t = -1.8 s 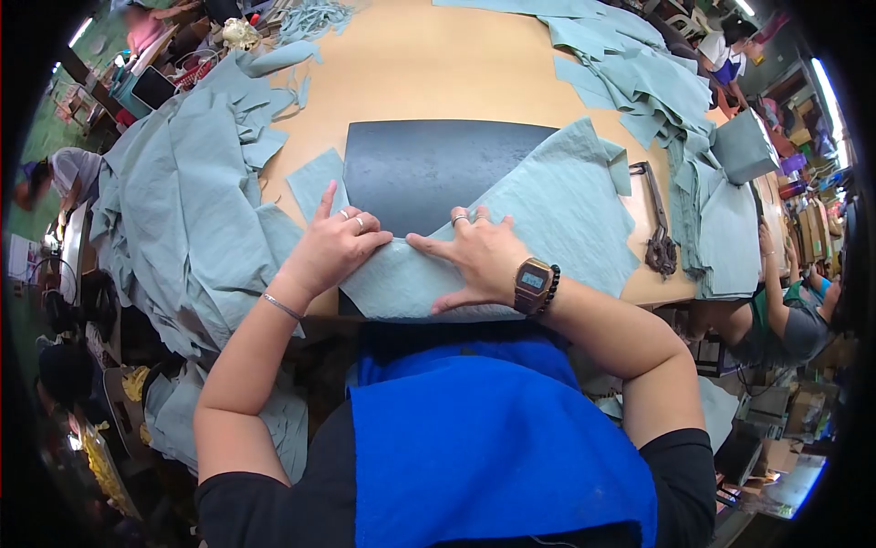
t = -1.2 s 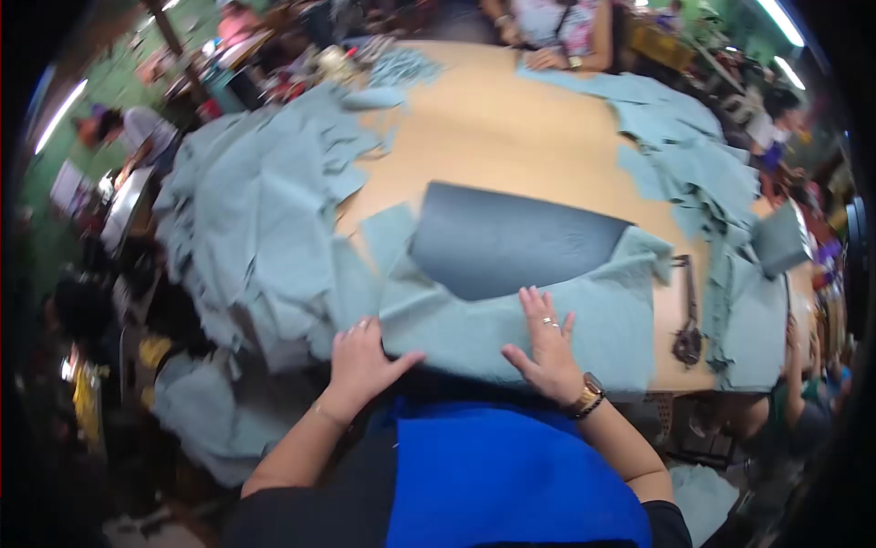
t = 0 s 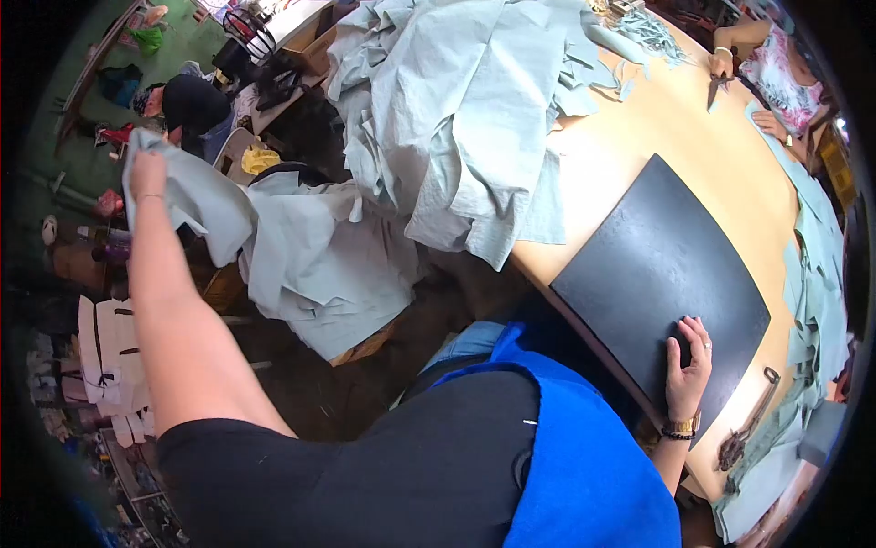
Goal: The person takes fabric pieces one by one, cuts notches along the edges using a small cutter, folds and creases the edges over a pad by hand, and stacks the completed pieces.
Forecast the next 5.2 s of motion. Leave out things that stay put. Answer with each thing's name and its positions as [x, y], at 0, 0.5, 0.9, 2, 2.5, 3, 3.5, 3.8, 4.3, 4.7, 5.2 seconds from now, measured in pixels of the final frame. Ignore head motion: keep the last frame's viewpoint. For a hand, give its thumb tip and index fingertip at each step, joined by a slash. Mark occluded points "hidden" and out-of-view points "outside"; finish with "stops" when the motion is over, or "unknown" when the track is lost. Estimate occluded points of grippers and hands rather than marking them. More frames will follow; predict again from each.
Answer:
pale green U-cut fabric piece: [199, 195] [157, 210] [271, 202] [298, 243] [304, 247] [319, 235] stops
pale green U-cut fabric piece: [486, 110] [486, 110] [486, 110] [486, 110] [486, 110] [486, 110] [531, 120] [701, 287] [718, 325] [730, 349] [754, 441]
left hand: [149, 153]/[142, 156] [87, 169]/[80, 177] [270, 161]/[264, 162] [379, 222]/[365, 203] [377, 220]/[359, 209] [452, 71]/[436, 60] [617, 119]/[607, 118] [709, 324]/[719, 300] [657, 337]/[682, 305] [646, 372]/[684, 326] [654, 383]/[673, 389]
right hand: [674, 342]/[682, 325] [674, 340]/[680, 324] [674, 338]/[683, 321] [756, 518]/[758, 523] unknown

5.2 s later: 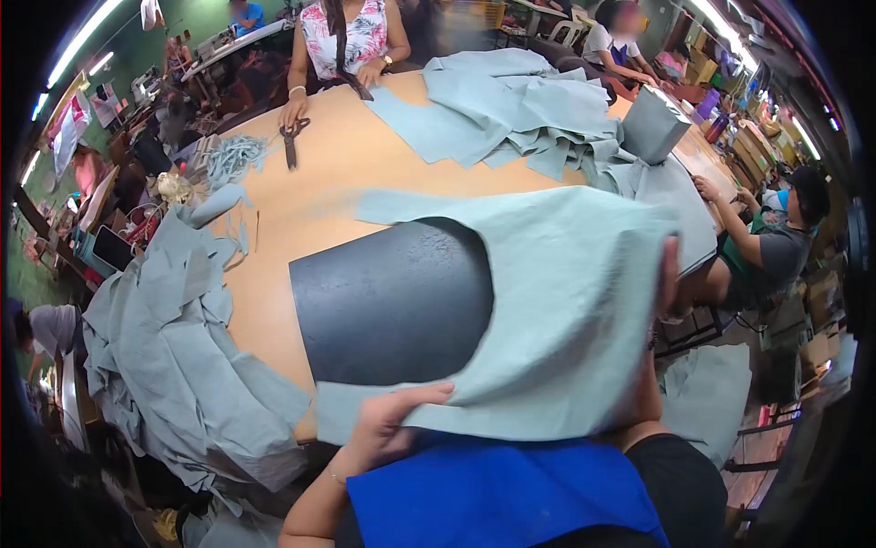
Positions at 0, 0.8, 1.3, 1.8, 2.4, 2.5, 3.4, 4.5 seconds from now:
pale green U-cut fabric piece: [568, 301] [415, 201] [398, 205] [389, 220] [388, 222] [387, 222] [397, 214] [357, 245]
small black thread snips: [555, 203] [556, 198] [553, 207] [449, 303] [410, 297] [410, 296] [408, 302] [462, 266]
left hand: [430, 412]/[444, 398] [345, 306]/[327, 288] [320, 283]/[357, 280] [363, 317]/[365, 299] [362, 318]/[366, 301] [362, 319]/[365, 301] [361, 317]/[365, 302] [405, 278]/[400, 274]
right hand: [657, 243]/[634, 215] [538, 210]/[544, 202] [553, 211]/[549, 201] [434, 281]/[421, 292] [402, 282]/[395, 305] [405, 285]/[400, 306] [401, 288]/[397, 310] [457, 251]/[446, 269]

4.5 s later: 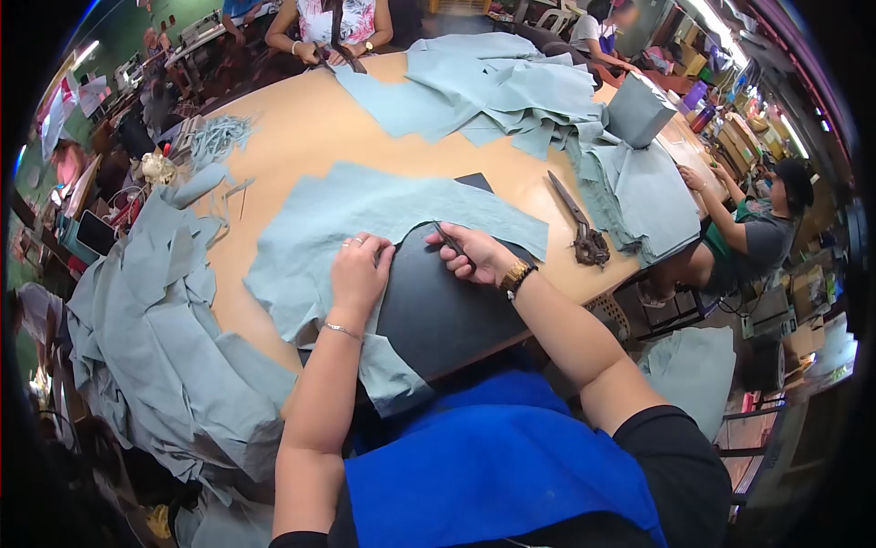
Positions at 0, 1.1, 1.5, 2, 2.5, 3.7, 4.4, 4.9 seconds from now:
pale green U-cut fabric piece: [342, 219] [340, 219] [335, 219] [339, 222] [325, 226] [368, 308] [382, 319] [383, 324]
small black thread snips: [448, 240] [430, 236] [427, 236] [532, 186] [550, 190] stops
left hand: [392, 250]/[386, 247] [386, 244]/[381, 242] [385, 244]/[381, 241] [370, 289]/[370, 249] [362, 281]/[339, 220] [441, 272]/[441, 265] [423, 274]/[437, 270] [392, 262]/[406, 259]
right hand: [443, 224]/[432, 242] [424, 222]/[416, 240] [420, 221]/[412, 241] [517, 185]/[525, 176] [478, 269]/[481, 254] [474, 263]/[465, 259] [468, 282]/[455, 266] [463, 284]/[443, 266]

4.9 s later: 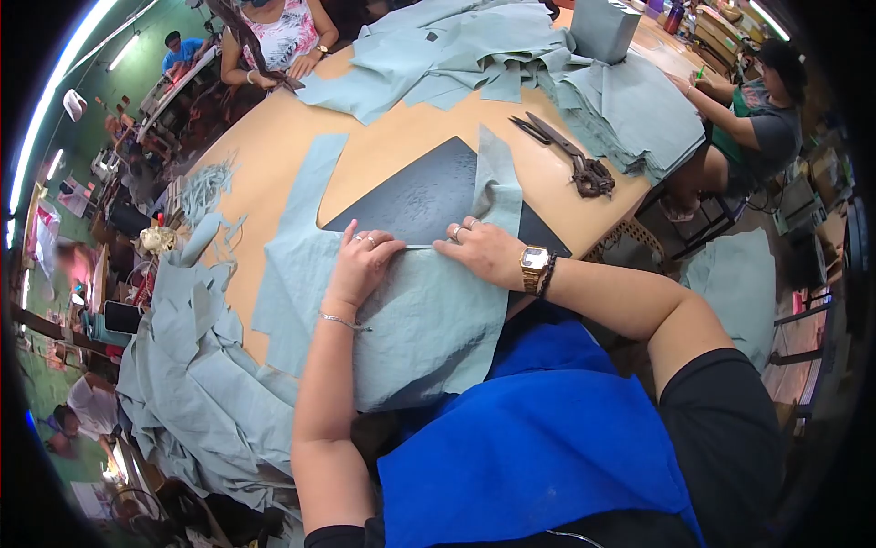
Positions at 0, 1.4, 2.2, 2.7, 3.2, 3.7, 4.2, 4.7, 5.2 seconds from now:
pale green U-cut fabric piece: [397, 315] [462, 279] [452, 287] [445, 284] [446, 281] [453, 273] [447, 264] [442, 261] [440, 255]
left hand: [390, 253]/[401, 245] [464, 309]/[431, 272] [408, 259]/[408, 251] [392, 290]/[393, 284] [389, 294]/[389, 285] [376, 315]/[378, 307] [354, 330]/[357, 326] [334, 334]/[340, 332] [328, 338]/[330, 323]
right hand: [463, 254]/[439, 242] [450, 216]/[435, 201] [440, 253]/[429, 211] [430, 287]/[409, 249] [416, 299]/[402, 258] [412, 328]/[388, 283] [405, 350]/[377, 307] [408, 367]/[360, 317] [407, 370]/[363, 315]

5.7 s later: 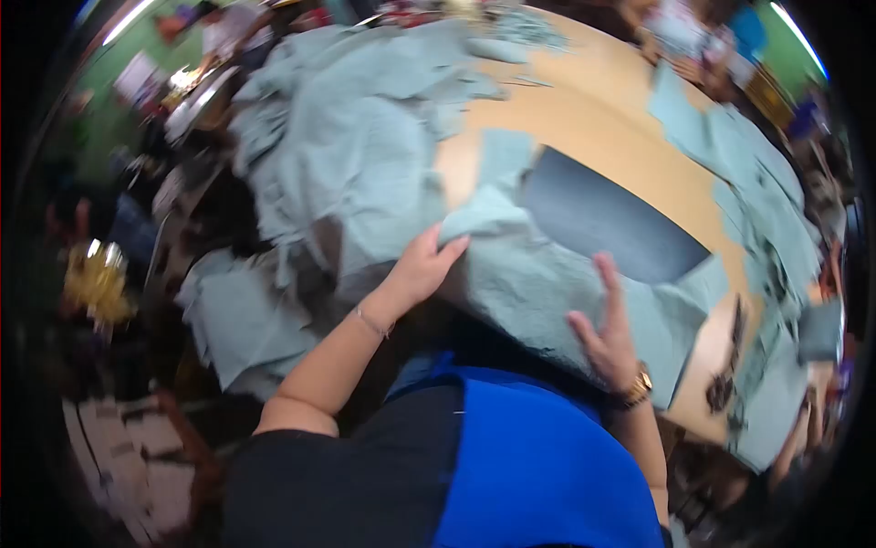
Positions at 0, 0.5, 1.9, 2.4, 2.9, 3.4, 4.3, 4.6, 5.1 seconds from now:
pale green U-cut fabric piece: [561, 295] [191, 278] [246, 295] stops
pale green U-cut fabric piece: [363, 144] [363, 144] [396, 102] [573, 209] [638, 227] [650, 210] [658, 209] [651, 208] [651, 216]
small black thread snips: [736, 322] [736, 322] [736, 322] [736, 322] [736, 322] [736, 322] [717, 382] [641, 305] [618, 284]
left hand: [467, 238]/[466, 224] [73, 300]/[78, 284] [493, 72]/[481, 53] [604, 336]/[633, 309] [580, 243]/[575, 183] [539, 238]/[520, 198] [589, 243]/[585, 239] [572, 244]/[576, 233] [570, 245]/[577, 231]
right hand: [567, 315]/[602, 256] [632, 294]/[645, 263] [632, 291]/[648, 272] [659, 288]/[678, 268] [729, 335]/[732, 334] [715, 345]/[726, 342] [723, 383]/[718, 377] [650, 295]/[630, 293] [626, 268]/[605, 276]

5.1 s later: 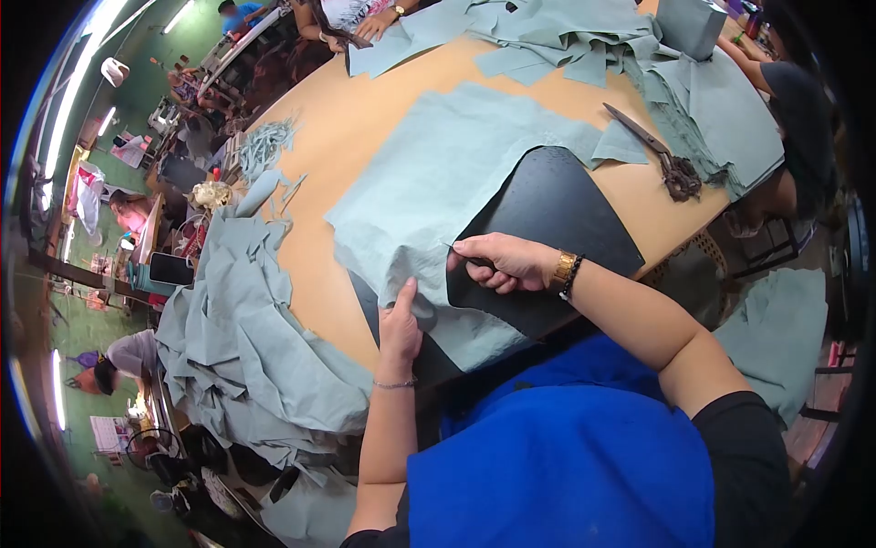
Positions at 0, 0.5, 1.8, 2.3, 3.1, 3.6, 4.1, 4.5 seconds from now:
pale green U-cut fabric piece: [438, 178] [435, 180] [440, 180] [430, 189] [409, 186] stops
small black thread snips: [472, 258] [473, 260] [476, 270] [504, 210] [523, 190] stops
left hand: [410, 280]/[408, 261] [410, 280]/[408, 265] [410, 287]/[407, 271] [417, 244]/[411, 228] [470, 205]/[465, 205] stops
right hand: [457, 246]/[453, 269] [459, 251]/[458, 273] [461, 258]/[464, 280] [486, 219]/[489, 199] [519, 174]/[503, 192] [514, 174]/[502, 192] stops

